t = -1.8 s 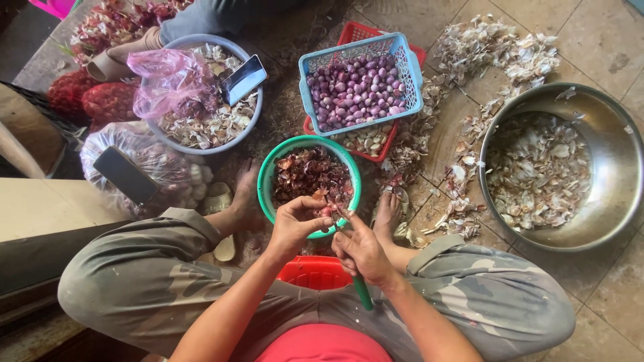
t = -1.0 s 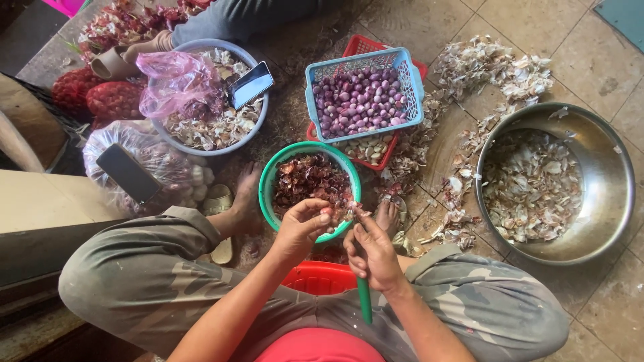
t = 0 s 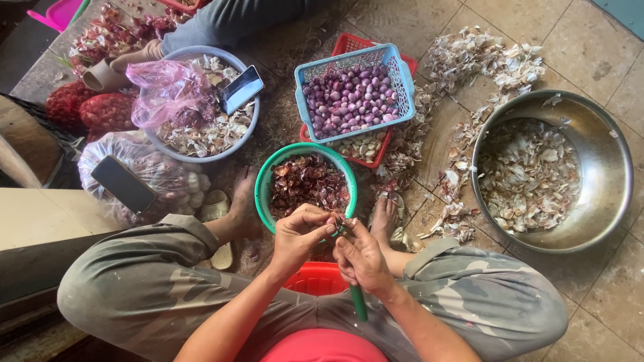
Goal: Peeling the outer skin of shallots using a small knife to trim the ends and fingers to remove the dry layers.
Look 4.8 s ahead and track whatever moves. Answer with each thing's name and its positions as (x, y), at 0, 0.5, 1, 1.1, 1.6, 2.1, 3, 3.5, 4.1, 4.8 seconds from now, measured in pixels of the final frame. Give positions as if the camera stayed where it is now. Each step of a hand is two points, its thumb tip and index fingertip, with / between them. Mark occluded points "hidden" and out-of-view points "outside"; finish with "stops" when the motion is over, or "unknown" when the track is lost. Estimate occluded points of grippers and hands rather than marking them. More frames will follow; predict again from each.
left hand: (335, 227)/(330, 214) (320, 220)/(326, 208) (325, 229)/(322, 212) (327, 233)/(322, 220) (329, 235)/(322, 226) (322, 224)/(321, 207) (322, 225)/(324, 217) (322, 225)/(327, 216) (326, 231)/(327, 220) (323, 227)/(324, 210)
right hand: (342, 238)/(336, 218) (350, 232)/(341, 218) (343, 243)/(340, 207) (339, 250)/(335, 213) (338, 251)/(333, 223) (354, 231)/(348, 208) (341, 245)/(334, 215) (341, 252)/(339, 207) (337, 253)/(333, 214) (347, 242)/(347, 203)

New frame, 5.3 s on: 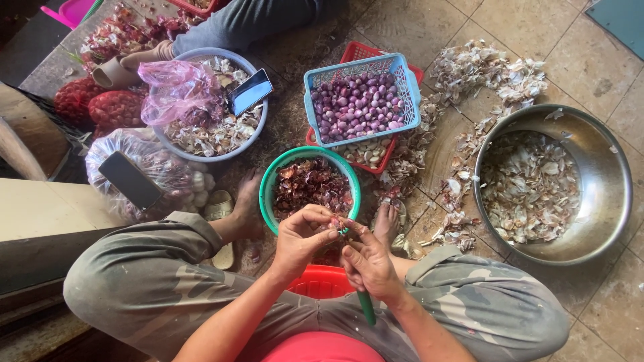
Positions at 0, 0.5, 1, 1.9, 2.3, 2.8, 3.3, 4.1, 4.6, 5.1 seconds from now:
left hand: (335, 236)/(328, 225) (334, 235)/(326, 225) (325, 226)/(327, 214) (329, 228)/(332, 215) (329, 228)/(333, 215) (329, 228)/(331, 215) (327, 225)/(330, 212) (328, 224)/(331, 214) (328, 223)/(332, 214) (333, 232)/(333, 214)
right hand: (346, 250)/(342, 220) (347, 253)/(345, 218) (362, 236)/(359, 209) (352, 244)/(347, 214) (348, 249)/(351, 211) (347, 249)/(342, 218) (350, 249)/(346, 214) (349, 249)/(345, 217) (350, 246)/(350, 216) (352, 240)/(351, 211)

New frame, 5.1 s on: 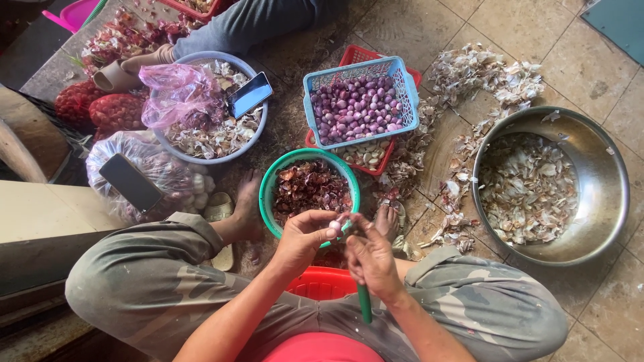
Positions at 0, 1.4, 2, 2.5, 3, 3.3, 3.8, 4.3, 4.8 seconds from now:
left hand: (332, 233)/(332, 215) (325, 224)/(328, 213) (329, 230)/(326, 222) (328, 228)/(328, 220) (330, 231)/(326, 223) (331, 234)/(326, 224) (324, 224)/(327, 214) (333, 234)/(332, 212) (333, 237)/(330, 222)
right hand: (351, 241)/(350, 213) (350, 248)/(353, 205) (344, 253)/(340, 223) (349, 251)/(346, 215) (351, 251)/(344, 221) (348, 254)/(341, 223) (355, 244)/(355, 214) (345, 256)/(341, 218) (346, 251)/(341, 223)

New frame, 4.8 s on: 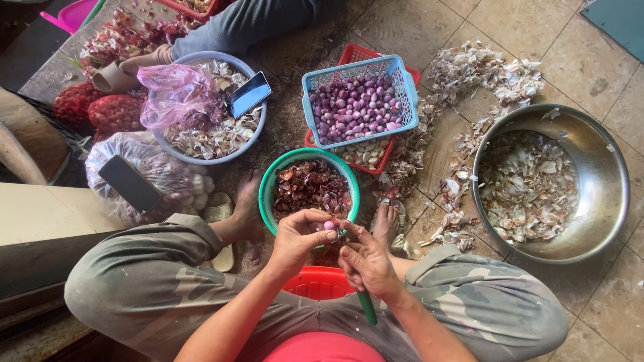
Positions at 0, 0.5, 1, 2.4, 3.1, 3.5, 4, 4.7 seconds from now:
green-handled knife: (359, 286) (359, 286) (361, 282) (363, 283) (360, 277) (365, 270) (407, 262) (394, 262)
left hand: (332, 237)/(329, 222) (332, 234)/(330, 218) (327, 232)/(328, 215) (321, 225)/(327, 209) (334, 233)/(335, 220) (336, 138)/(331, 136) (410, 214)/(412, 213) (287, 214)/(284, 212)
right hand: (345, 251)/(340, 223) (349, 249)/(345, 220) (356, 243)/(358, 209) (354, 244)/(352, 210) (352, 236)/(350, 212) (371, 223)/(372, 213) (430, 219)/(413, 219) (414, 221)/(403, 209)

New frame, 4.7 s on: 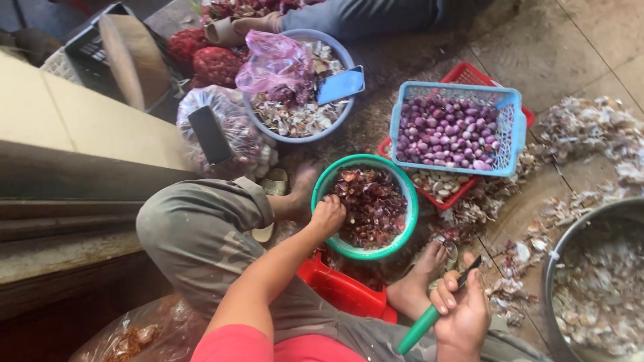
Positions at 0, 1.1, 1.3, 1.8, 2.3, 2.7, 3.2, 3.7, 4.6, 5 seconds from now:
green-handled knife: (439, 307) (415, 309) (403, 311) (393, 308) (394, 305) (394, 304) (396, 318) (389, 320) stops
small reddish shallot: hidden hidden hidden (377, 258) (379, 257) (383, 261) (374, 242) (378, 248) (383, 254) (385, 253)
left hand: (336, 210)/(333, 207) (350, 233)/(350, 228) (364, 246)/(371, 239) (373, 280)/(383, 269) (375, 259)/(372, 266) (382, 267)/(387, 262) (370, 248)/(374, 236) (377, 260)/(377, 251) (383, 259)/(386, 257) (383, 259)/(385, 252)
right hand: (476, 274)/(468, 257) (436, 262)/(431, 250) (409, 262)/(410, 245) (383, 269)/(389, 246) (387, 268)/(399, 239) (389, 268)/(401, 240) (393, 276)/(398, 242) (386, 279)/(386, 247) (388, 273)/(384, 252) (395, 271)/(390, 255)

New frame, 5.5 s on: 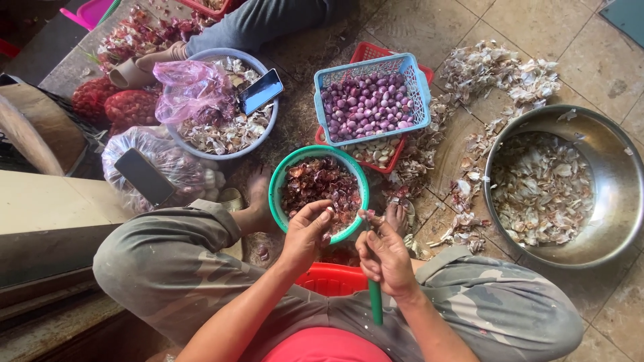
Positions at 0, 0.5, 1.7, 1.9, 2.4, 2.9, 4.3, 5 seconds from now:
small reddish shallot: (330, 210) (340, 215) (346, 219) (349, 221) (340, 213) (345, 218) stops
left hand: (328, 213)/(329, 204) (334, 219)/(333, 211) (339, 224)/(339, 215) (346, 230)/(348, 219) (334, 214)/(341, 209) (340, 221)/(345, 216) stops
right hand: (371, 232)/(362, 213) (353, 244)/(350, 212) (367, 241)/(357, 224) (368, 241)/(362, 223) (379, 234)/(372, 212) (356, 249)/(351, 218) (354, 252)/(349, 216) (360, 249)/(355, 217)

